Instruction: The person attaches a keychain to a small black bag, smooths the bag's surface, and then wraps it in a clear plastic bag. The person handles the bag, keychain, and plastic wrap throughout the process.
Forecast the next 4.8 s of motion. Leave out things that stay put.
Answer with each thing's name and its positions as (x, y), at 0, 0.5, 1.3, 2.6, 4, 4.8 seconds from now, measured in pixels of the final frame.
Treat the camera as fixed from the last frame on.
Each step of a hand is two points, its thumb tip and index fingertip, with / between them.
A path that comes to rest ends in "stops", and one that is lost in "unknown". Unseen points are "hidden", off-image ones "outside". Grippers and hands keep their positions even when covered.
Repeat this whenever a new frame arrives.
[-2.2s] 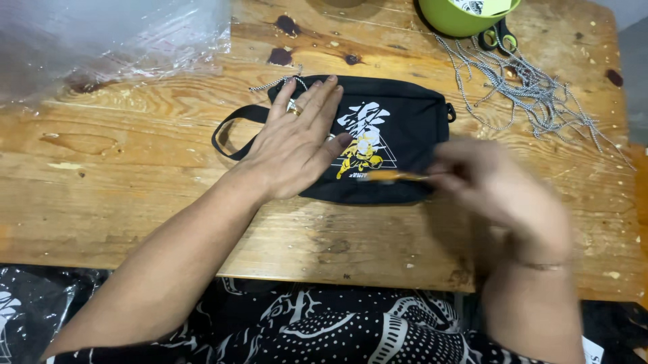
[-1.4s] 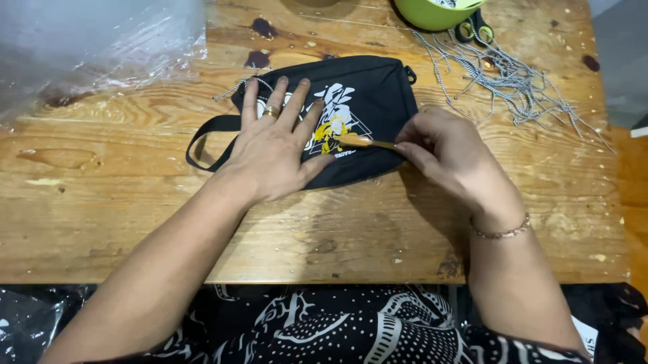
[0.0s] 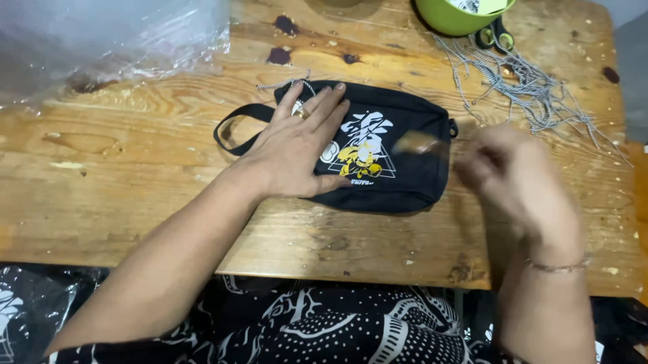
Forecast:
orange toothbrush: (448, 148) (349, 188) (464, 133) (414, 184) (416, 121) (502, 116)
left hand: (348, 185)/(349, 103) (342, 135)/(346, 98) (355, 182)/(347, 109) (353, 182)/(345, 106) (351, 186)/(345, 89) (353, 187)/(341, 81)
right hand: (460, 161)/(463, 166) (349, 189)/(360, 189) (478, 151)/(478, 155) (427, 186)/(428, 184) (424, 123)/(427, 124) (515, 115)/(513, 116)

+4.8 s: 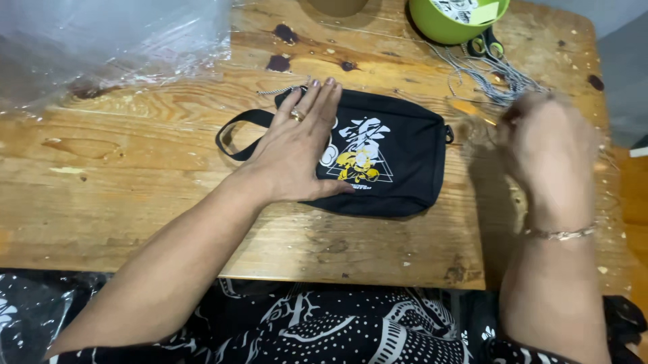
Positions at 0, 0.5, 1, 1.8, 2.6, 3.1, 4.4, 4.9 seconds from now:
black printed pouch with skull tag: (359, 152) (361, 153) (359, 153) (322, 139) (324, 138) (324, 141) (353, 187) (356, 177)
orange toothbrush: (494, 121) (401, 116) (405, 166) (443, 124) (457, 129) (422, 156) (487, 103) (493, 129)
left hand: (351, 191)/(340, 88) (352, 191)/(337, 86) (354, 191)/(345, 112) (380, 176)/(361, 108) (381, 191)/(359, 108) (379, 194)/(356, 99) (398, 215)/(372, 177) (268, 70)/(261, 87)
right hand: (506, 121)/(505, 121) (411, 119)/(412, 121) (416, 169)/(414, 168) (443, 126)/(444, 128) (467, 120)/(467, 119) (426, 158)/(425, 155) (476, 113)/(481, 110) (403, 147)/(405, 146)

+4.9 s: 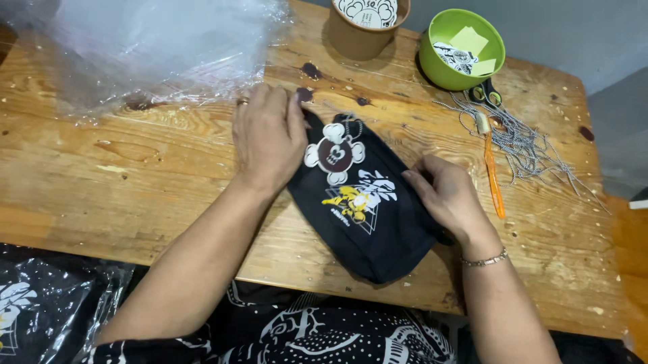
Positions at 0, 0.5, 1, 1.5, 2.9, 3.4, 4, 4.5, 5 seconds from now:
black printed pouch with skull tag: (364, 197) (375, 187) (368, 192) (364, 202) (375, 214) (376, 207) (372, 192) (368, 192) (362, 191)
left hand: (298, 98)/(289, 112) (305, 110)/(307, 122) (332, 109)/(331, 134) (328, 107)/(325, 113) (339, 104)/(346, 121) (332, 103)/(376, 141) (361, 150)/(369, 133) (364, 136)/(362, 139) (344, 138)/(312, 109)
right hand: (409, 175)/(410, 175) (427, 167)/(425, 166) (417, 174)/(412, 165) (409, 183)/(408, 175) (406, 164)/(399, 160) (413, 161)/(408, 160) (423, 158)/(419, 154) (406, 162)/(411, 156) (399, 169)/(411, 155)

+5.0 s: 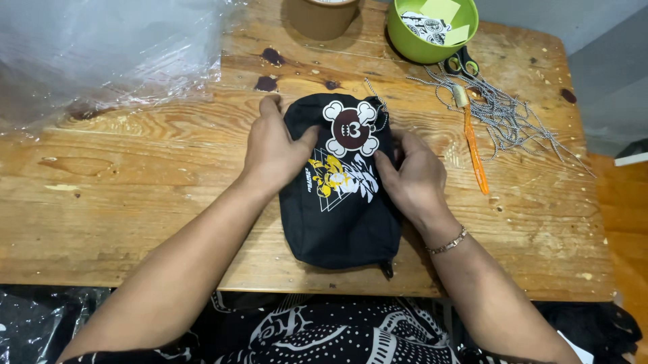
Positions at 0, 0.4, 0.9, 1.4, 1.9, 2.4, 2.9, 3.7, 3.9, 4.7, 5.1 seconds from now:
black printed pouch with skull tag: (341, 181) (339, 178) (334, 178) (336, 177) (335, 177) (336, 162) (330, 145) (330, 151) stops
left hand: (313, 128)/(277, 100) (371, 160)/(344, 105) (365, 163)/(343, 108) (362, 168)/(342, 109) (357, 155)/(322, 98) (351, 154)/(315, 103) (356, 149)/(326, 104) (408, 13)/(415, 31) (425, 25)/(427, 27) (420, 19)/(425, 17) outside
right hand: (375, 155)/(387, 138) (382, 146)/(405, 112) (376, 161)/(382, 118) (376, 164)/(380, 121) (370, 177)/(373, 173) (335, 199)/(348, 176) (342, 190)/(345, 176) (488, 10)/(479, 8) (440, 36)/(449, 24) (450, 9)/(443, 14) (441, 12)/(443, 10)

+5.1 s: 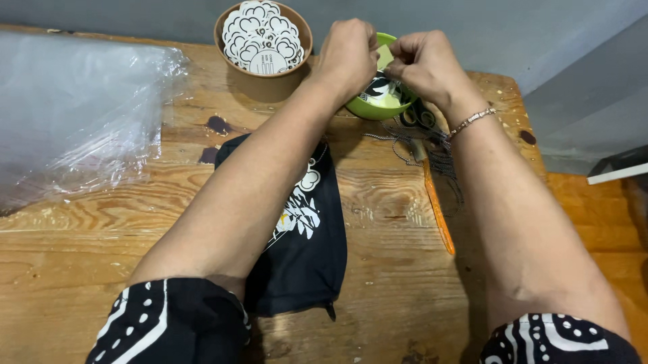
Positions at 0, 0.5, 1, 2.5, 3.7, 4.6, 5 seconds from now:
black printed pouch with skull tag: (291, 224) (291, 224) (291, 224) (282, 215) (287, 215) (281, 215) (281, 215)
small square white sticker: (384, 67) (362, 56) (286, 212) (263, 268) hidden (242, 177) (243, 171)
left hand: (374, 57)/(374, 62) (334, 38)/(344, 53) (284, 216)/(289, 176) (230, 261)/(220, 234) (244, 235)/(231, 213) (241, 214)/(230, 171) (241, 212)/(230, 171)
right hand: (387, 71)/(388, 70) (374, 53)/(366, 45) (304, 201)/(296, 191) (275, 263)/(264, 245) (269, 245)/(273, 250) (265, 175)/(261, 171) (247, 182)/(247, 175)

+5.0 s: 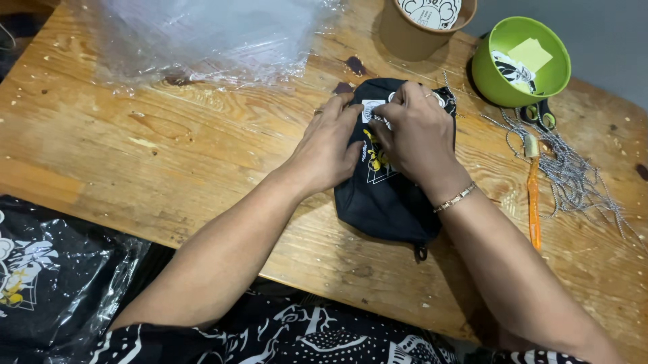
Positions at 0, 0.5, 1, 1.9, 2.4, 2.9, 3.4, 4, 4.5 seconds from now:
clear plastic bag: hidden hidden hidden hidden hidden hidden (211, 9) outside outside
left hand: (359, 146)/(363, 106) (360, 143)/(364, 104) (359, 141)/(368, 110) (359, 141)/(366, 100) (361, 140)/(365, 103) (347, 114)/(350, 94) (298, 81)/(275, 56) (249, 47)/(253, 46) (227, 18)/(221, 5)
right hand: (374, 121)/(377, 114) (374, 119)/(370, 118) (382, 117)/(378, 121) (396, 117)/(393, 119) (413, 118)/(406, 110) (430, 171)/(425, 161) (393, 166)/(387, 158) (283, 62)/(263, 11) (258, 17)/(272, 16)

